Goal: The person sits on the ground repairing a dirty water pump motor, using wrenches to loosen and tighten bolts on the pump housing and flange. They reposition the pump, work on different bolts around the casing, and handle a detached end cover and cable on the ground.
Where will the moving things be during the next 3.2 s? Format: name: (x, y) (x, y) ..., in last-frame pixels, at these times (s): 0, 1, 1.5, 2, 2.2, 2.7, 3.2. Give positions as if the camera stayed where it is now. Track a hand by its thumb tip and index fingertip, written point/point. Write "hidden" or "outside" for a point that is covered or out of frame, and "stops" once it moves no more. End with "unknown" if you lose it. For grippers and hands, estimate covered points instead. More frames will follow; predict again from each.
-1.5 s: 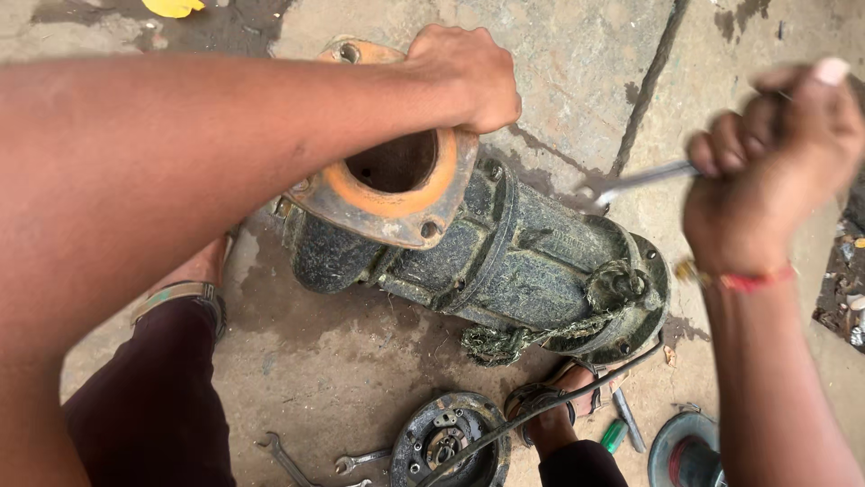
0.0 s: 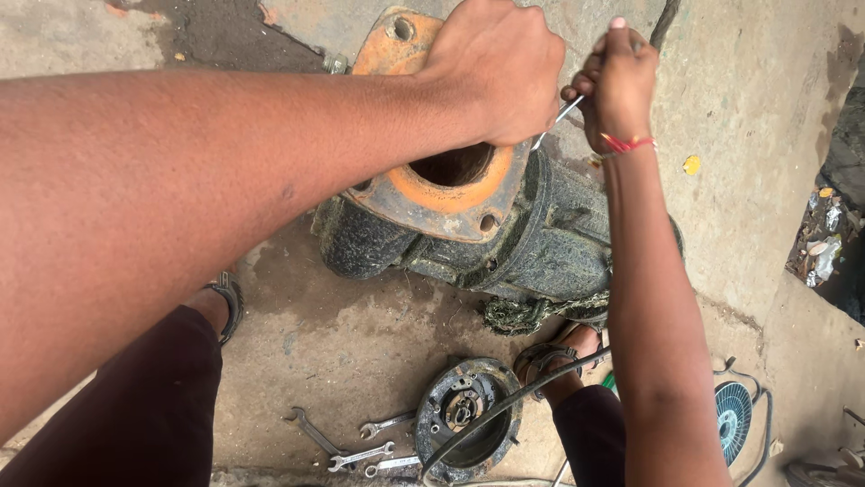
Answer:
long steel open-ended wrench: (568, 110) (574, 66) (574, 86) (573, 110) (537, 160) (592, 85) (583, 100)
left hand: (537, 99)/(513, 84) (540, 97)/(534, 65) (523, 117)/(517, 98) (523, 117)/(520, 104) (517, 111)/(513, 100) (516, 117)/(511, 107) (527, 122)/(517, 111)
right hand: (614, 11)/(597, 46) (576, 20)/(568, 31) unknown

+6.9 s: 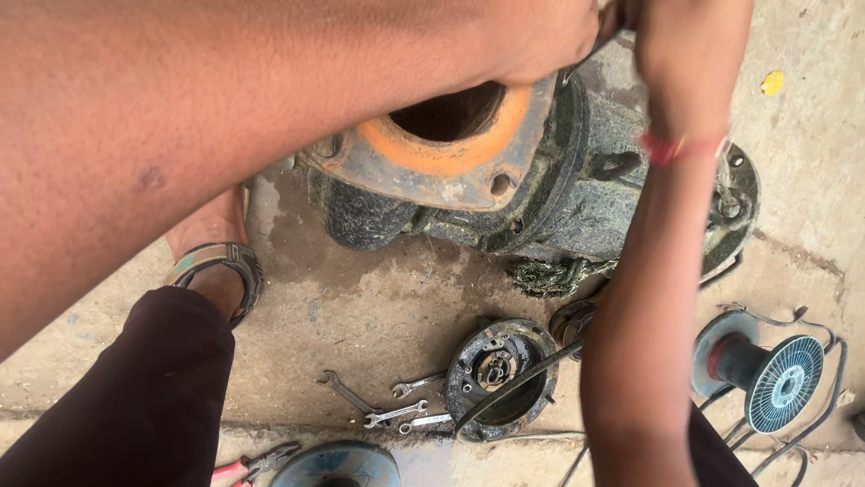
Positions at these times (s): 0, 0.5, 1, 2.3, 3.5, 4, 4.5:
long steel open-ended wrench: (595, 47) (606, 40) (617, 33) (605, 18) (606, 79) (609, 61) (612, 45)
left hand: (580, 55)/(571, 35) (545, 49)/(537, 29) (546, 51)/(543, 34) (533, 55)/(539, 34) (565, 55)/(547, 43) stops

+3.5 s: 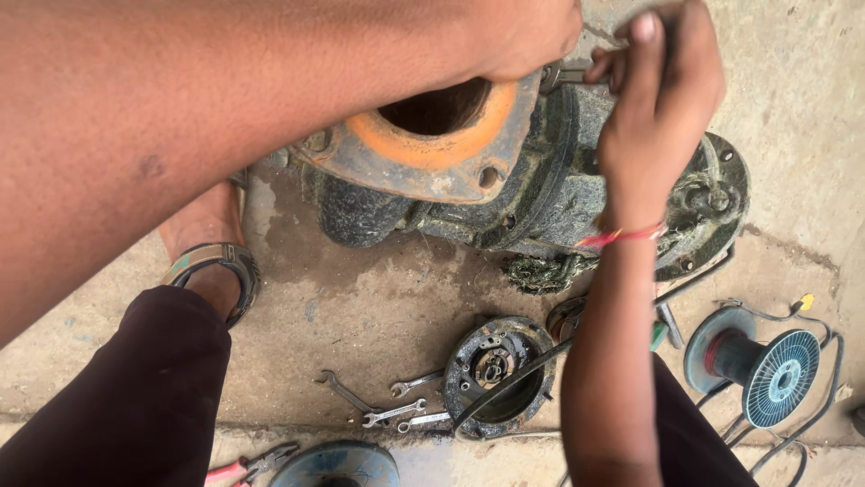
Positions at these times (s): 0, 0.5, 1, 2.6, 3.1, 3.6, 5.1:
dirty green water pump with orange flange: (514, 162) (512, 162) (511, 165) (510, 162) (504, 164) (456, 153) (511, 160)
long steel open-ended wrench: (595, 76) (598, 58) (601, 43) (650, 12) (574, 16) (562, 47) (565, 7)
left hand: (555, 54)/(537, 42) (547, 52)/(529, 42) (551, 55)/(532, 43) (569, 24)/(522, 29) (536, 40)/(526, 33) (479, 16)/(421, 7) (538, 13)/outside

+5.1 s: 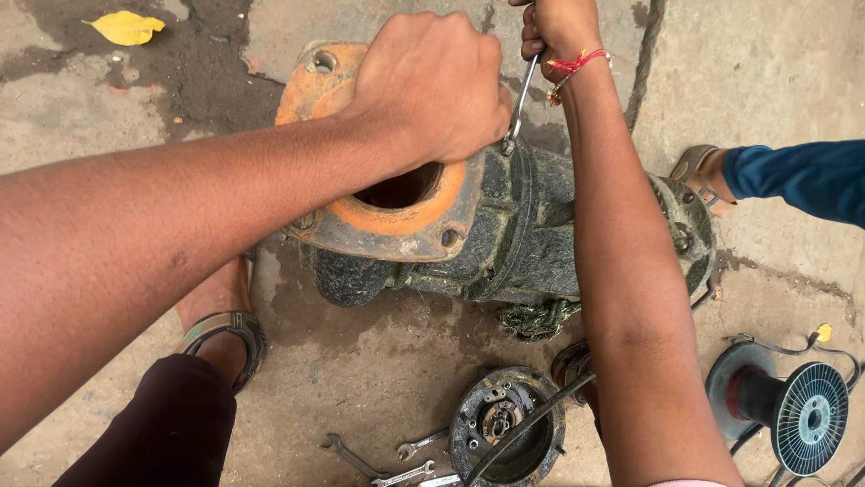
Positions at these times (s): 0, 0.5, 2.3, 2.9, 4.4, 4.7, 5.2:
long steel open-ended wrench: (526, 84) (538, 96) (532, 97) (791, 72) (730, 299) (630, 265) (587, 259)
left hand: (493, 95)/(462, 81) (498, 99)/(468, 82) (506, 93)/(483, 80) (451, 99)/(451, 98) (433, 113)/(426, 115) (437, 122)/(438, 115) (414, 218)/(408, 111)
right hand: outside outside/(551, 18) (542, 29)/(545, 56) outside/(846, 57) (835, 274)/(778, 266) (663, 257)/(635, 252) (576, 255)/(594, 263)

